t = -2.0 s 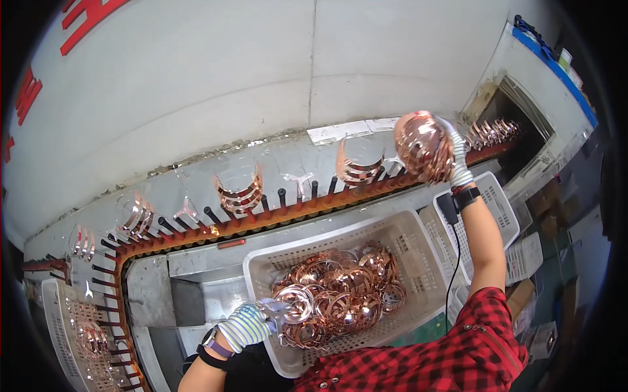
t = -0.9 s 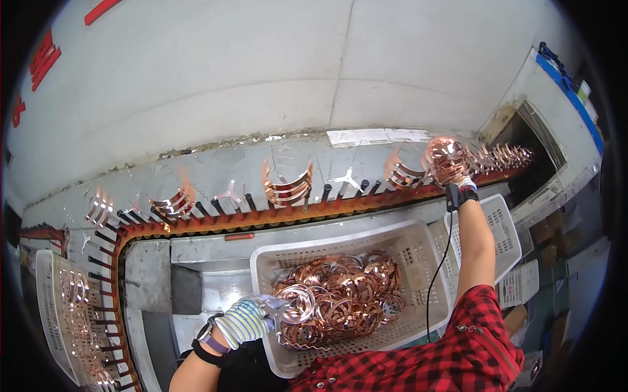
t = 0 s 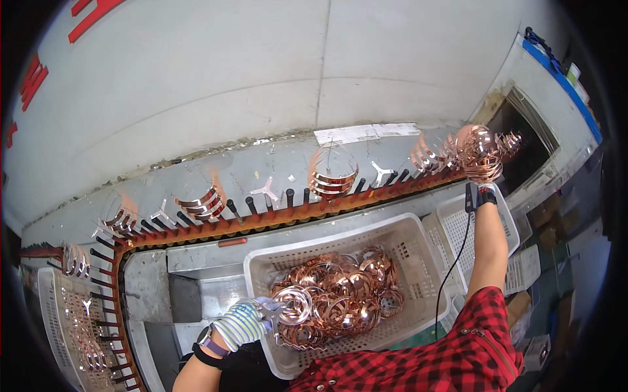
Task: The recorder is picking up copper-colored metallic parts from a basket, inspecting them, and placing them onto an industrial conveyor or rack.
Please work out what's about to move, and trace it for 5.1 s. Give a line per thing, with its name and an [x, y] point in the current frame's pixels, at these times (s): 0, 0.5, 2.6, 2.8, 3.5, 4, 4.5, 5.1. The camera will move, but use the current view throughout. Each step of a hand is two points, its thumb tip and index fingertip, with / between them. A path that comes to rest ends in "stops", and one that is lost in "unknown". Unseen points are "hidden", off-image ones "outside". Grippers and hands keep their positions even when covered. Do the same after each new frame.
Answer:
large stack of copper rings: [478, 152] [457, 149] [471, 144] [482, 144] [493, 137] [472, 142] [496, 127] [504, 120]
left hand: [267, 324]/[280, 305] [306, 315]/[316, 294] [355, 296]/[365, 276] [358, 295]/[366, 276] [355, 289]/[362, 270] [357, 289]/[366, 269] [370, 286]/[381, 265] [369, 285]/[376, 267]
right hand: [479, 139]/[479, 136] [463, 147]/[467, 146] [486, 127]/[475, 121] [496, 131]/[482, 129] [491, 132]/[496, 130] [469, 131]/[464, 130] [496, 117]/[491, 105] [500, 120]/[506, 112]

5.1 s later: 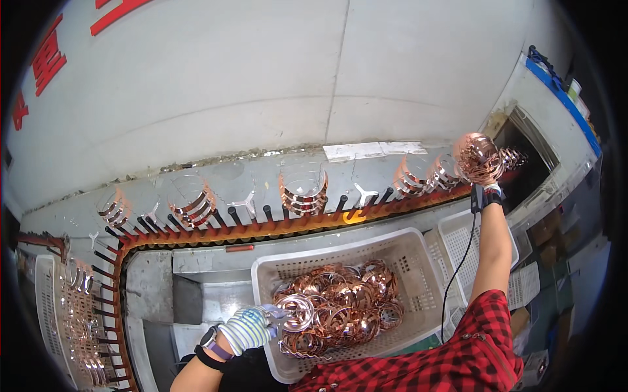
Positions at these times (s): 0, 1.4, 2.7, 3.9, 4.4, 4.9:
large stack of copper rings: [478, 158] [465, 159] [450, 162] [420, 167] [469, 154] [438, 162]
left hand: [272, 331]/[284, 315] [276, 336]/[291, 317] [280, 335]/[292, 319] stops
right hand: [472, 158]/[482, 149] [461, 153]/[463, 137] [448, 155]/[448, 138] [435, 149]/[422, 141] [454, 153]/[463, 138] [425, 167]/[425, 155]

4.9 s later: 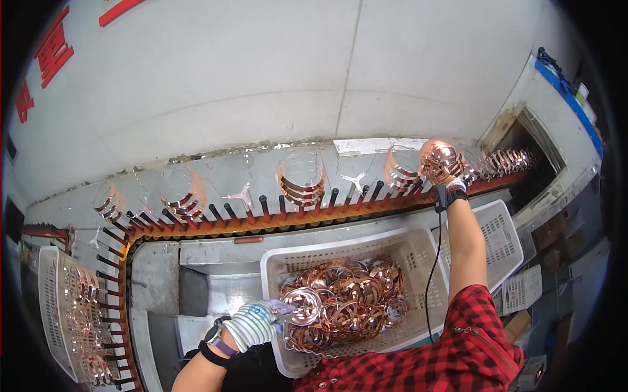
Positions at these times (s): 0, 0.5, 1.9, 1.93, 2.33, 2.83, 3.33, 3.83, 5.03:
large stack of copper rings: [441, 162] [418, 163] hidden hidden hidden hidden hidden [427, 168] [443, 138]
right hand: [427, 166]/[429, 154] [438, 155]/[418, 144] unknown

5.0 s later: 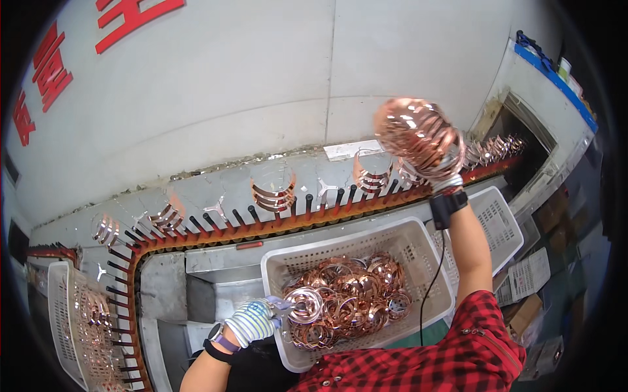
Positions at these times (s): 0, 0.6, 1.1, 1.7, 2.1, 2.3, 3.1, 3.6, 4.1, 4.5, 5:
large stack of copper rings: [419, 137] [394, 163] [361, 163] hidden hidden hidden hidden hidden [375, 167] [358, 166] [381, 181]
left hand: [277, 323]/[291, 306] [278, 322]/[291, 306] [279, 321]/[293, 303] [278, 322]/[294, 304] [281, 323]/[294, 306] [278, 323]/[292, 305] [281, 323]/[296, 305] [282, 322]/[297, 307] [281, 323]/[293, 306] [281, 322]/[295, 308] [295, 284]/[292, 256]
right hand: [415, 150]/[422, 126] [390, 175]/[386, 152] [349, 179]/[347, 150] unknown

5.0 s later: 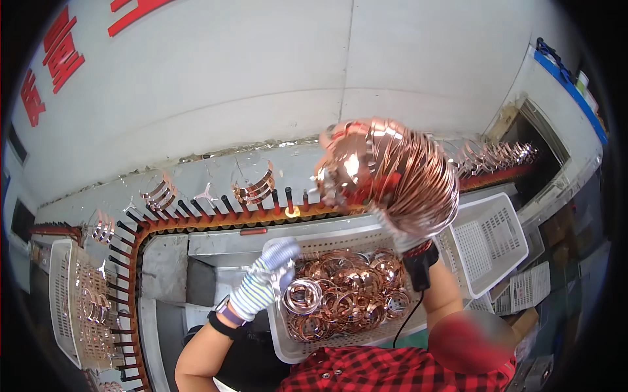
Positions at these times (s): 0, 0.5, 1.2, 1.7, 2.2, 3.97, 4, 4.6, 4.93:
bunch of Y-shaped wire holders: hidden hidden [226, 250] [211, 252] [202, 256] hidden hidden [224, 281] [208, 251]
left hand: [291, 273]/[290, 244] [278, 263]/[279, 248] [243, 259]/[239, 253] [236, 260]/[230, 260] [224, 263]/[217, 257] [224, 292]/[222, 286] [227, 291]/[223, 285] [215, 296]/[211, 290] [211, 266]/[205, 258]

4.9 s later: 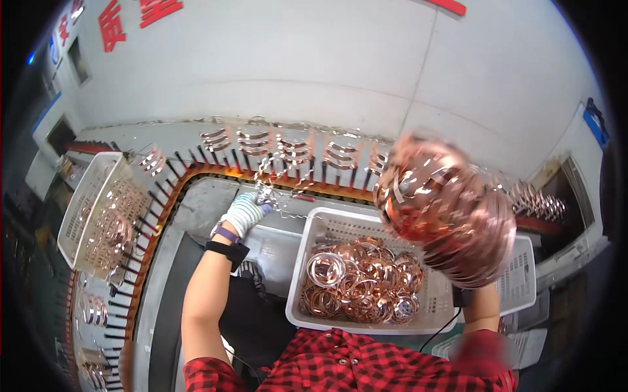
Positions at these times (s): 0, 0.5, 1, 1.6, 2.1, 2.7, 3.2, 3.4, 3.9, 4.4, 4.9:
bunch of Y-shaped wire holders: [271, 192] [269, 192] [249, 193] [267, 152] [283, 124] [294, 100] [294, 102] [298, 99] [307, 95] [344, 99] [319, 91]
small bunch of copper rings: hidden hidden hidden hidden [384, 110] [382, 96] [425, 118] [416, 110] [435, 107] [392, 96] [427, 119]
left hand: [269, 207]/[265, 200] [266, 208]/[259, 201] [249, 206]/[246, 209] [271, 161]/[268, 161] [290, 131]/[290, 130] [303, 106]/[302, 103] [305, 107]/[306, 108] [307, 105]/[308, 107] [318, 98]/[318, 96] [355, 103]/[355, 110] [321, 91]/[321, 96]

